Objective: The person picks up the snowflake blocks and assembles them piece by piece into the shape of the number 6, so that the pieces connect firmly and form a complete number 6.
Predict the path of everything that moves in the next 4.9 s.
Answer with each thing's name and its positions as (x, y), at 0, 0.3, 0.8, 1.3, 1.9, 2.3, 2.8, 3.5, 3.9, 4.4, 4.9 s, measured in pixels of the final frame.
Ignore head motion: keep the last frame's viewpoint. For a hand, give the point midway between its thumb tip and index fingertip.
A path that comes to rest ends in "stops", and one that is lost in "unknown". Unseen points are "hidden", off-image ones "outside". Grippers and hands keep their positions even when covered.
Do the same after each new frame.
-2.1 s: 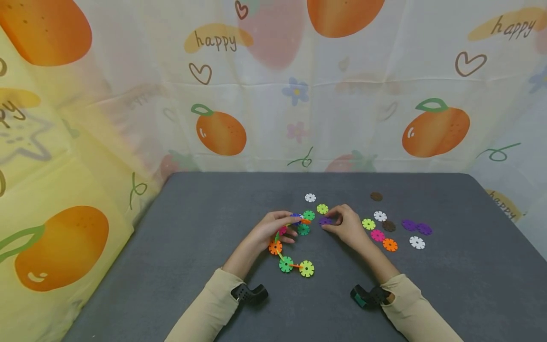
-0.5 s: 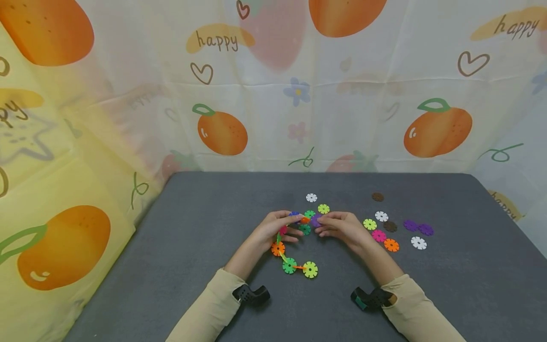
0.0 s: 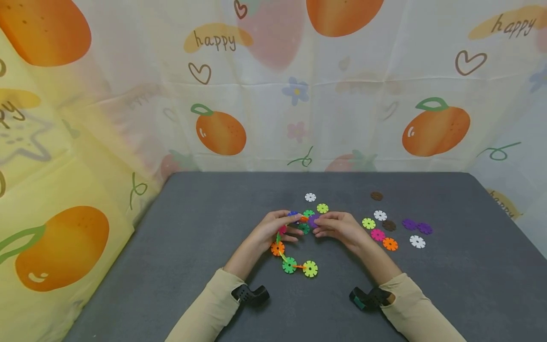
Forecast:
purple snowflake block: (315, 221) (313, 222) (312, 222) (305, 223) stops
right hand: (310, 221) (310, 221) (309, 220) (305, 231) stops

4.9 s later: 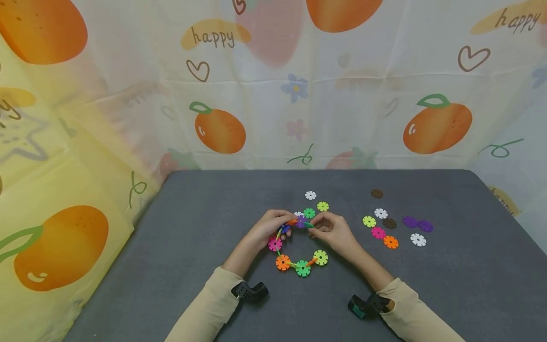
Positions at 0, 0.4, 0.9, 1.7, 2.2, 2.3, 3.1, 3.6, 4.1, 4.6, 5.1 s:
light green snowflake block: (309, 213) (309, 213) (309, 213) (309, 215) (313, 218) (314, 219) (316, 221) (314, 222) (313, 225) stops
right hand: (303, 227) (305, 224) (308, 218) (304, 214) (310, 215) (310, 216) (313, 220) (310, 221) (308, 225) (308, 225) (307, 219)

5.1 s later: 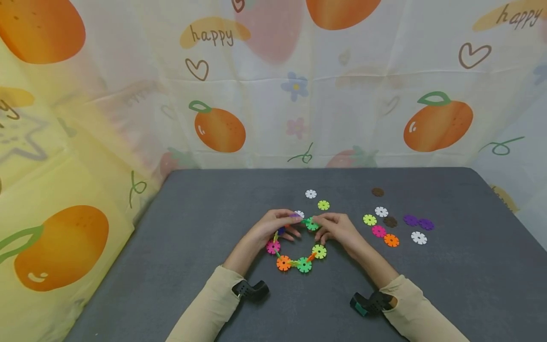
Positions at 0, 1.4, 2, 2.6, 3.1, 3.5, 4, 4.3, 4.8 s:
purple snowflake block: (294, 217) (291, 219) (291, 219) (291, 218) (289, 224) (287, 233) stops
white snowflake block: (299, 214) hidden (319, 219) (318, 219) (315, 222) (314, 222) (314, 222) (311, 225) (311, 227)
right hand: (307, 218) (300, 216) (314, 218) (313, 219) (311, 223) (308, 225) (307, 226) (309, 222) (319, 209)

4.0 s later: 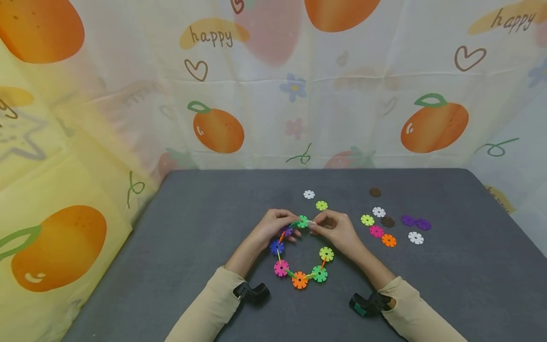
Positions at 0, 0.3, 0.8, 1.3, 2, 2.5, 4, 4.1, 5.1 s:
yellow-green snowflake block: (321, 205) (321, 205) (321, 205) (321, 205) (325, 211) (319, 217) (312, 224) stops
right hand: (305, 226) (307, 222) (317, 210) (317, 206) (322, 209) (316, 215) (309, 222) (309, 221) (308, 195)

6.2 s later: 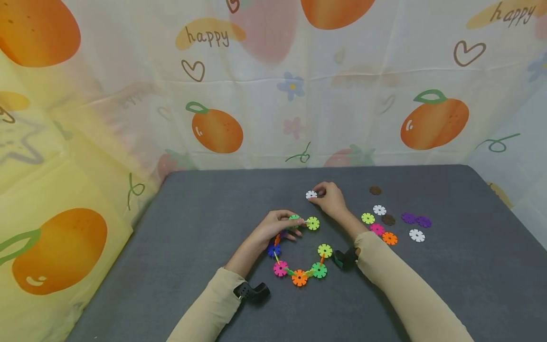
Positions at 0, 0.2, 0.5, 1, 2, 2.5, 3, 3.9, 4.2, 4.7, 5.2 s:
purple snowflake block: hidden hidden hidden (278, 235) (276, 244) (278, 247) (277, 245) (281, 250) stops
dark green snowflake block: hidden hidden hidden (283, 227) (282, 235) stops
light green snowflake block: (294, 219) (294, 220) (293, 220) (289, 223) (287, 228) stops
white snowflake block: (311, 195) (316, 196) (319, 202) (320, 219) (315, 223) stops
right hand: (306, 195) (312, 194) (314, 200) (314, 217) (310, 226) (311, 227) (312, 223) (311, 228) (311, 228) (309, 223) (313, 225)

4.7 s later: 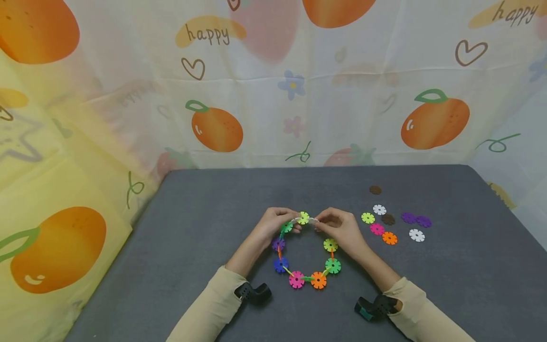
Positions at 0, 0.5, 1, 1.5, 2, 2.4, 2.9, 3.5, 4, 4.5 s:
multicolored snowflake block chain: (304, 252) (305, 254) (305, 253) (303, 252) (303, 254) (305, 255) (308, 256) (315, 243) stops
purple snowflake block: (279, 245) (279, 248) (277, 249) (275, 252) (275, 255) (277, 257) (280, 258) (290, 230) stops
dark green snowflake block: (282, 235) (282, 238) (281, 240) (279, 243) (277, 244) (279, 246) (283, 248) (296, 224) stops
light green snowflake block: (287, 227) (288, 230) (286, 232) (284, 234) (282, 237) (284, 238) (288, 240) (302, 220) stops
white snowflake block: (295, 220) (295, 224) hidden hidden hidden hidden hidden (312, 218) stops
yellow-green snowflake block: (303, 218) (304, 221) (301, 221) (299, 223) (298, 225) (301, 227) (304, 227) (321, 218) stops
white snowflake block: (313, 220) (313, 223) (311, 222) (309, 227) (309, 229) (312, 231) (314, 233) (329, 223) stops
left hand: (295, 215) (296, 217) (301, 220) (301, 223) (302, 226) (304, 229) (310, 230) (291, 223) (289, 229) (287, 233)
right hand: (309, 222) (313, 225) (321, 233) (318, 230) (318, 230) (317, 230) (317, 231) (332, 227) (356, 207) (359, 214)

